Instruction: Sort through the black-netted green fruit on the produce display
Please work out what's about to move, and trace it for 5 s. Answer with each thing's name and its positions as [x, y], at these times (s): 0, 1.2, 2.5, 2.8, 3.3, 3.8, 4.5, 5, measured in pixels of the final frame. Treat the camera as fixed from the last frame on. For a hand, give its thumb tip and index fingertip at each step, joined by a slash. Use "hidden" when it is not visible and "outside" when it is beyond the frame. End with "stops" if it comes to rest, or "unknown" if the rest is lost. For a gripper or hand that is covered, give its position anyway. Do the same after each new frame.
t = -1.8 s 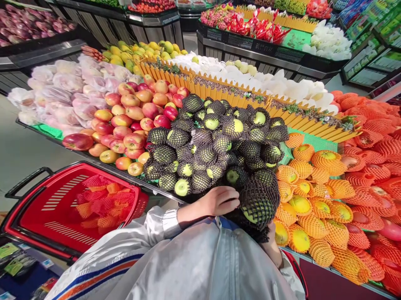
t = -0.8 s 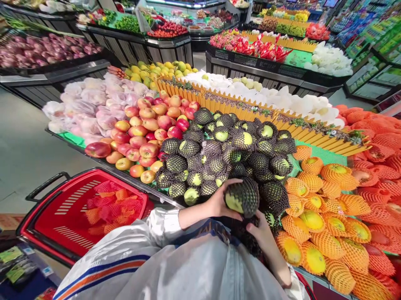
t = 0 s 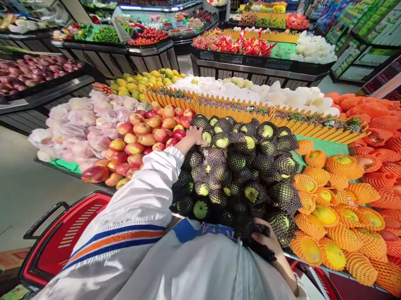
green apple in black net: hidden hidden [221, 177] [226, 189] [220, 196] [222, 199] [224, 200] [224, 203]
green apple in black net: hidden hidden [210, 148] [210, 148] [213, 151] [209, 148] [214, 189] [208, 193]
left hand: [209, 146]/[203, 130] [205, 154]/[205, 138] [228, 186]/[226, 171] [227, 203]/[231, 181] [213, 158]/[225, 148] [212, 159]/[211, 141] [208, 205]/[220, 183] [209, 213]/[217, 187]

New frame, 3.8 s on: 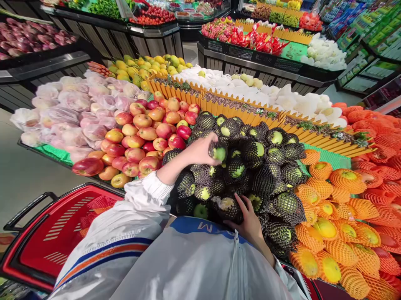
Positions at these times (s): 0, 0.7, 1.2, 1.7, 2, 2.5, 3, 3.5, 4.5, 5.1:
green apple in black net: [227, 207] [229, 208] [233, 213] stops
green apple in black net: [218, 152] [216, 193] [210, 197] stops
green apple in black net: [253, 152] [253, 152] [253, 152] [253, 152] [253, 152] [247, 151] [257, 152] [248, 149] [260, 154] [267, 154]
left hand: [220, 164]/[220, 144] [209, 209]/[224, 187] [211, 220]/[222, 192] unknown
right hand: [227, 219]/[234, 194] [233, 219]/[236, 195] [234, 219]/[237, 195] [234, 218]/[238, 195] [234, 217]/[237, 195] [233, 157]/[240, 144] [240, 155]/[248, 152] [231, 159]/[238, 151] [239, 165]/[247, 157] [242, 166]/[254, 159]

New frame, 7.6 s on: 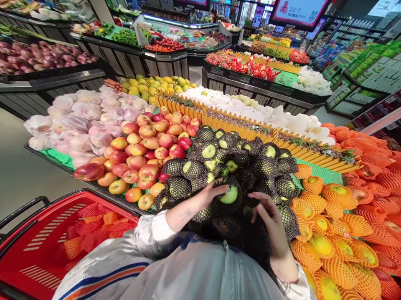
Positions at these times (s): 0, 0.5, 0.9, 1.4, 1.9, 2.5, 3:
green apple in black net: [228, 194] [232, 173] [234, 171] [234, 171] [234, 171] hidden hidden
green apple in black net: hidden [264, 192] [264, 192] [264, 192] [264, 192] [272, 168] [284, 181]
left hand: [232, 183]/[229, 173] [239, 167]/[235, 165] [239, 165]/[238, 149] [243, 150]/[238, 134] [239, 155]/[237, 141] [250, 167]/[248, 165] [256, 167]/[253, 165]
right hand: [256, 203]/[253, 196] [272, 194]/[274, 191] [281, 200]/[282, 199] [287, 205]/[290, 205] [285, 201]/[287, 201] [264, 170]/[278, 166] [274, 180]/[294, 180]

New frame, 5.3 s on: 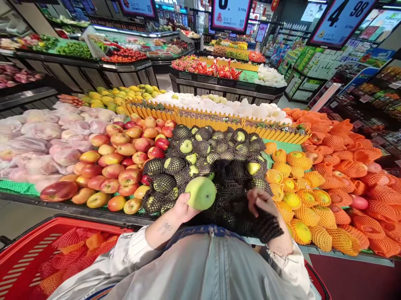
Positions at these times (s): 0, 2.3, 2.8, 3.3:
large green apple: [200, 193] [223, 209] [216, 142] [229, 133]
black foam net sleeve: [266, 225] [221, 196] [213, 143] [230, 133]
left hand: [190, 193]/[209, 181] [212, 202]/[230, 196] [216, 133]/[218, 140] [234, 142]/[225, 127]
right hand: [255, 198]/[256, 198] [236, 197]/[233, 197] [256, 193]/[249, 192] [267, 192]/[260, 191]

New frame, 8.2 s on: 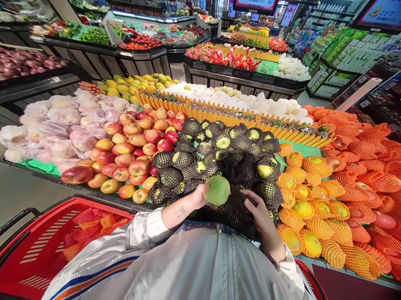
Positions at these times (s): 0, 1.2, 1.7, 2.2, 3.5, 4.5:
green apple: [217, 190] hidden [227, 212] hidden [204, 154] [206, 151]
black foam net sleeve: [241, 204] [229, 223] [232, 221] hidden [204, 152] [207, 150]
right hand: [242, 198]/[239, 194] [245, 212]/[238, 208] [243, 206]/[245, 201] [243, 196]/[244, 193] [253, 200]/[252, 198] [223, 179]/[228, 164]

